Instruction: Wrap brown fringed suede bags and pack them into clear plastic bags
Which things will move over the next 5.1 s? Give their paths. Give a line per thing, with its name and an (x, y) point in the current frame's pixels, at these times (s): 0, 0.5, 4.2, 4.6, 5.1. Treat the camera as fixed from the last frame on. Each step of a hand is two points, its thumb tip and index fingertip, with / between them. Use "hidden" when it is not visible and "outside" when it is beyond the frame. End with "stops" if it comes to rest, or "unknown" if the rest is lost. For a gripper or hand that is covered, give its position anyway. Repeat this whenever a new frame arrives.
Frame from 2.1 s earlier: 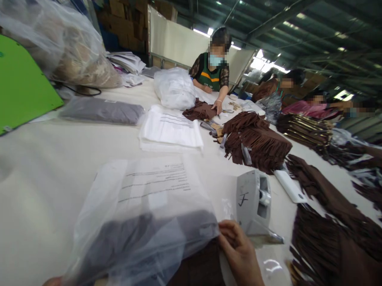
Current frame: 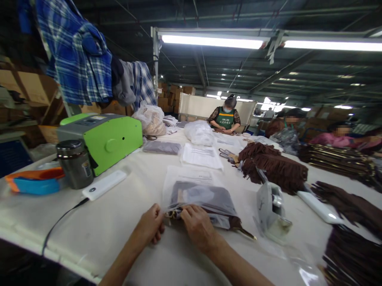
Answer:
brown fringed suede bag: (202, 205) (198, 199) (186, 204) stops
clear plastic bag with printed text: (199, 193) (197, 193) (187, 217) stops
left hand: (165, 212)/(164, 217) (178, 227)/(178, 228) (180, 231)/(183, 217) (175, 235)/(176, 214) unknown
right hand: (183, 216)/(181, 218) (192, 224)/(189, 224) (187, 202)/(186, 189) (194, 209)/(198, 193) (188, 213)/(183, 197)

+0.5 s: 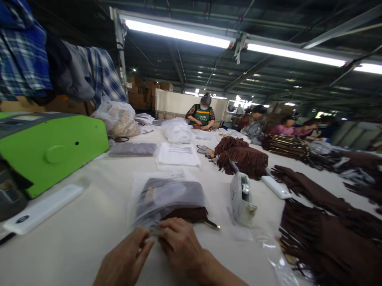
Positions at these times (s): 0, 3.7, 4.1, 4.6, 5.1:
brown fringed suede bag: (172, 203) (160, 210) (160, 209) (160, 207) (162, 206)
clear plastic bag with printed text: (170, 197) (161, 224) stops
left hand: (149, 241)/(149, 241) (154, 242)/(157, 226) (147, 249)/(149, 224) unknown
right hand: (164, 233)/(161, 234) (161, 208)/(159, 194) (169, 215)/(174, 195) (162, 220)/(156, 203) (133, 235)/(130, 217)

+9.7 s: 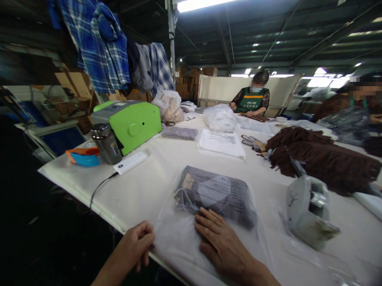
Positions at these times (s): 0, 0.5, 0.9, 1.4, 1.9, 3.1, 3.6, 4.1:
brown fringed suede bag: (215, 196) (215, 196) (215, 196) (215, 196) (215, 193) hidden hidden (207, 192)
clear plastic bag with printed text: (209, 218) (211, 214) (210, 220) (210, 219) (214, 201) hidden hidden (206, 201)
strip of clear tape: hidden hidden hidden hidden hidden hidden (317, 207) (319, 231)
left hand: (156, 235)/(152, 241) (185, 221)/(188, 222) (177, 229)/(185, 223) (157, 233)/(167, 226) (173, 184)/(173, 193) unknown
right hand: (202, 247)/(193, 227) (200, 256)/(193, 233) (254, 264)/(243, 244) outside/(264, 259) (266, 224)/(271, 241) (351, 222)/(341, 223) (320, 202)/(317, 208) (326, 231)/(331, 242)

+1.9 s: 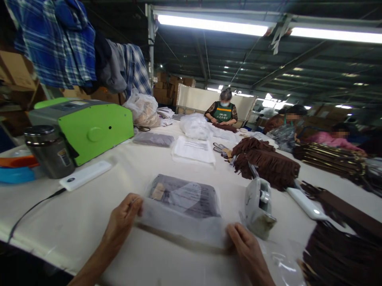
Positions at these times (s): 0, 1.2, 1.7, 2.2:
strip of clear tape: hidden hidden (265, 204) (265, 224)
right hand: (228, 227)/(233, 242) (284, 213)/(279, 215) (266, 200)/(265, 205) (269, 223)/(273, 232)

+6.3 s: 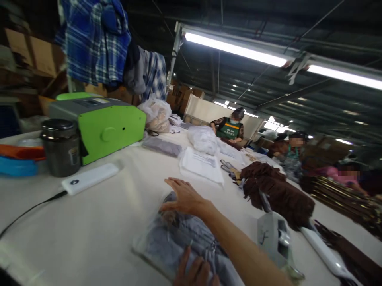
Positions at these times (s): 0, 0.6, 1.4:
brown fringed suede bag: (185, 242) (196, 239) (177, 206)
clear plastic bag with printed text: (182, 245) (192, 241) (177, 206)
right hand: (160, 211)/(164, 182) (190, 198)/(191, 186) (202, 221)/(198, 215)

